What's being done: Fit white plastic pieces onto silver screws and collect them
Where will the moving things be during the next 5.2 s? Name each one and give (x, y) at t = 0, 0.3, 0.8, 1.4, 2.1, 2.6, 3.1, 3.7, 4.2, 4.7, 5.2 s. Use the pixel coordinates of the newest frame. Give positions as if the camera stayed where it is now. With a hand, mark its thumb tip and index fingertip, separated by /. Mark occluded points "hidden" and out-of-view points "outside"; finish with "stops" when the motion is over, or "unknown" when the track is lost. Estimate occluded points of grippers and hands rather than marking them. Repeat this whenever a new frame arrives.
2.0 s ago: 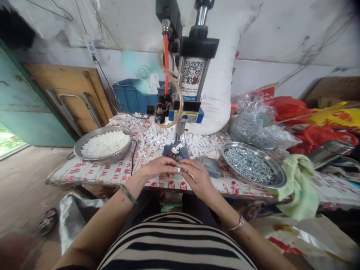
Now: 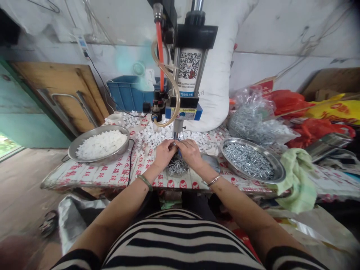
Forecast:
left hand: (175, 146)/(177, 143) (176, 146)/(176, 143) (176, 146)/(176, 143) (173, 142)/(173, 145) (175, 143)/(174, 145) (171, 154)/(170, 157) (168, 158)/(169, 159) (175, 159)/(174, 162) (182, 163)/(178, 164) (181, 162)/(179, 165) (163, 153)/(165, 154)
right hand: (179, 146)/(175, 143) (193, 155)/(190, 147) (203, 174)/(203, 165) (176, 155)/(177, 142) (177, 155)/(178, 144) (239, 159)/(241, 161) (239, 161)/(240, 163) unknown

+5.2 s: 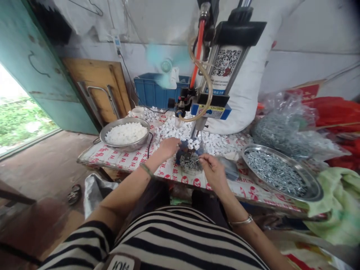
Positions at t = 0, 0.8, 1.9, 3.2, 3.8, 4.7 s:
silver screw: (196, 160) (194, 157) (197, 160) (197, 144) (197, 144) (194, 144)
white plastic piece: hidden (191, 156) (195, 160) (197, 144) (197, 144) (193, 144)
left hand: (181, 149)/(183, 150) (194, 161)/(190, 156) (201, 161)/(195, 155) (194, 144)/(195, 144) (197, 147)/(197, 144) (193, 147)/(190, 148)
right hand: (202, 159)/(199, 159) (197, 157)/(193, 156) (200, 163)/(195, 157) (212, 155)/(209, 145) (219, 173)/(218, 163) (198, 143)/(196, 141)

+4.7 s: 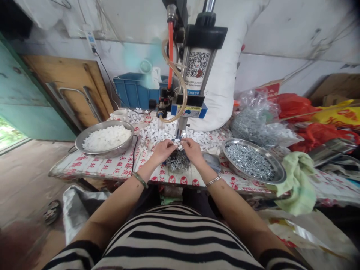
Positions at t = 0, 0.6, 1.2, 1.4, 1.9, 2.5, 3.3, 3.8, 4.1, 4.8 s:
silver screw: hidden hidden hidden hidden (233, 146) (186, 152) (185, 157) (185, 156) (182, 155) (180, 155)
left hand: (177, 146)/(175, 147) (175, 144)/(175, 144) (173, 152)/(172, 154) (171, 153)/(172, 153) (178, 153)/(178, 155) (185, 159)/(181, 160) (185, 158)/(183, 165) (155, 141)/(158, 140) (154, 144)/(157, 141) (180, 160)/(180, 155)
right hand: (182, 141)/(181, 140) (182, 140)/(180, 139) (228, 153)/(232, 155) (235, 158)/(237, 160) (231, 146)/(230, 147) (190, 151)/(189, 153) (186, 159)/(185, 157) (188, 156)/(187, 156) (185, 157)/(185, 156) (183, 157)/(179, 155)

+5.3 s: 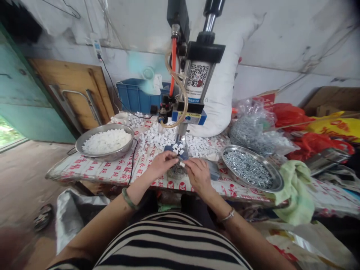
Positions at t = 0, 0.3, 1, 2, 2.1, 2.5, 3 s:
silver screw: (183, 164) (179, 146) (178, 146) (178, 146) (179, 147) (179, 147) (180, 150)
white plastic piece: (182, 164) (178, 146) (178, 146) (178, 145) (178, 146) (179, 146) (180, 149)
left hand: (178, 161)/(177, 158) (175, 149)/(175, 145) (177, 151)/(177, 144) (178, 148)/(179, 145) (178, 148)/(179, 145) (178, 148)/(179, 145) (181, 151)/(180, 149)
right hand: (186, 165)/(182, 161) (184, 145)/(180, 143) (181, 146)/(178, 143) (184, 150)/(178, 145) (187, 151)/(181, 146) (200, 175)/(200, 169) (201, 176)/(204, 166)

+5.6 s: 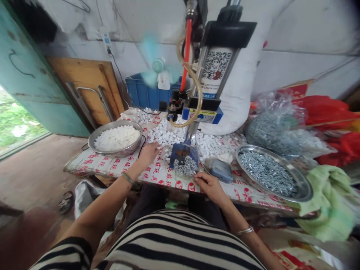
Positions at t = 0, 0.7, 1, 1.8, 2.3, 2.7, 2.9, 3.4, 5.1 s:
silver screw: (195, 175) (196, 176) (196, 176) (195, 176) (195, 176) (194, 176) (196, 171) (187, 157) (180, 160)
left hand: (161, 149)/(162, 148) (189, 147)/(193, 146) (189, 148)/(192, 145) (180, 155)/(177, 159) (178, 156)/(181, 152) (178, 156)/(179, 156) (178, 158)/(178, 158) (184, 159)/(185, 159) (182, 163)/(178, 159)
right hand: (195, 178)/(193, 179) (197, 179)/(193, 179) (197, 179)/(193, 179) (197, 179)/(193, 178) (197, 179)/(193, 178) (197, 179)/(193, 178) (200, 175)/(196, 172) (190, 159)/(187, 157) (267, 168)/(261, 167)

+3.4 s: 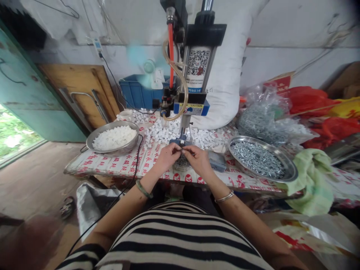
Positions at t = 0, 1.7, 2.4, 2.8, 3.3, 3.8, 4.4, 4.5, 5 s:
silver screw: (182, 150) (175, 152) (179, 154) (185, 157) (178, 150) (178, 152) (185, 139) stops
white plastic piece: hidden hidden hidden hidden (176, 152) (175, 151) (186, 138) (182, 138) (182, 138)
left hand: (179, 152)/(180, 152) (177, 155)/(174, 152) (183, 158)/(179, 149) (150, 144)/(152, 145) (176, 152)/(176, 145) (177, 151)/(177, 149) (180, 144)/(180, 138) (181, 143)/(182, 136) (181, 143)/(181, 135)
right hand: (185, 151)/(182, 150) (256, 155)/(251, 154) (184, 156)/(181, 156) (189, 159)/(186, 157) (183, 151)/(179, 150) (180, 154)/(177, 147) (190, 141)/(186, 137) (187, 138)/(183, 136) (186, 139)/(182, 136)

